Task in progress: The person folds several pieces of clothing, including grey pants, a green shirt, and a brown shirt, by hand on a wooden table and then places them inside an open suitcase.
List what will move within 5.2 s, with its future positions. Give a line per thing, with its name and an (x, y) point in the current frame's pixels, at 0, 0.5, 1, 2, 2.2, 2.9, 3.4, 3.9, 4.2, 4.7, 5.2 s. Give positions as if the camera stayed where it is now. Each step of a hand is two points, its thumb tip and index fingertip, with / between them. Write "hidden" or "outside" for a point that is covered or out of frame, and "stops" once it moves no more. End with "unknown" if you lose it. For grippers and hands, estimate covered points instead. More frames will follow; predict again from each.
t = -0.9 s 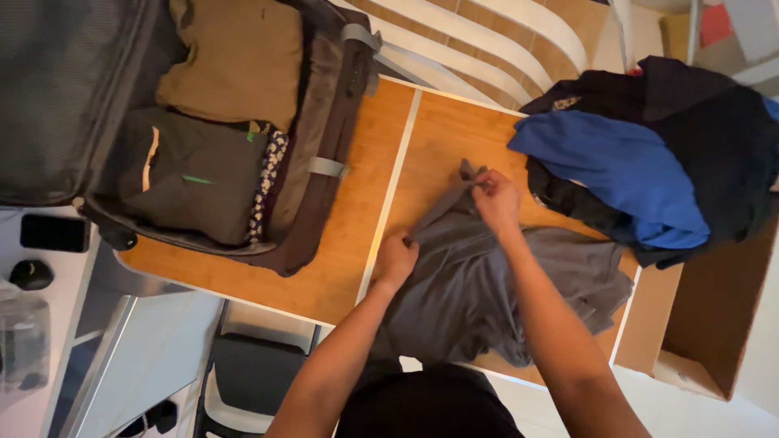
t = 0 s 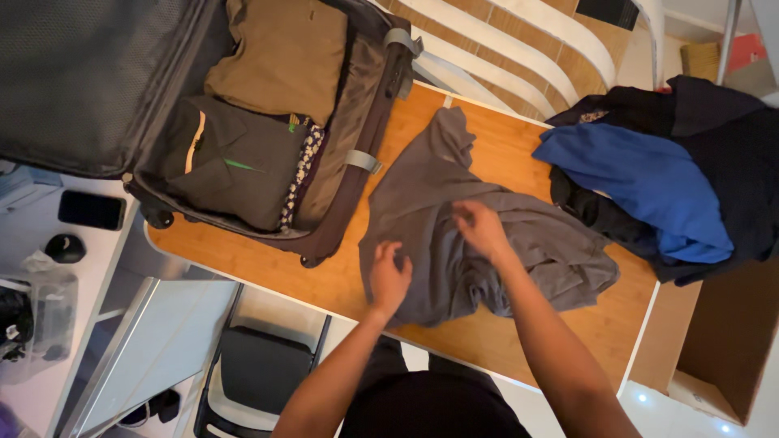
grey t-shirt: (469, 237) (467, 238) (467, 243) (463, 247) (466, 248) (478, 252) (474, 248) (475, 244) (474, 247) (480, 252) (481, 269)
left hand: (407, 258)/(399, 244) (423, 300)/(411, 281) (443, 314)/(434, 294) (384, 328)/(386, 317) (405, 331)/(399, 314) (457, 332)/(454, 316) (474, 323)/(471, 312) (478, 293)/(476, 302) (471, 290)/(472, 299) (471, 307)/(474, 316) (483, 358)/(480, 360)
right hand: (457, 218)/(457, 203) (471, 304)/(484, 287) (474, 298)/(477, 293) (419, 341)/(415, 332) (430, 333)/(429, 321) (465, 331)/(466, 326) (495, 323)/(494, 319) (518, 305)/(523, 302) (523, 298)/(521, 302) (556, 303)/(548, 296) (566, 385)/(553, 380)

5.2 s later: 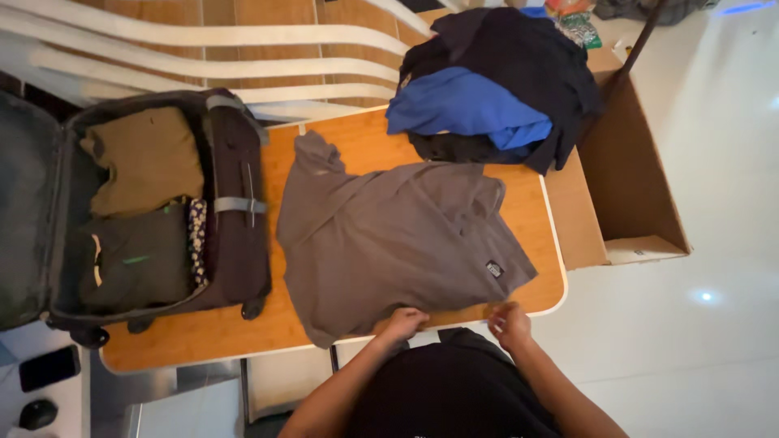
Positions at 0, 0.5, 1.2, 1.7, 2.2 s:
grey t-shirt: (389, 241) (386, 243) (373, 249) (381, 242) (389, 239)
left hand: (427, 313)/(429, 317) (350, 305)/(344, 303) (312, 322)/(309, 325) (342, 307)/(332, 297) (403, 317)/(396, 301)
right hand: (505, 299)/(495, 301) (409, 313)/(410, 305) (350, 342)/(349, 333) (393, 307)/(394, 304) (450, 289)/(454, 285)

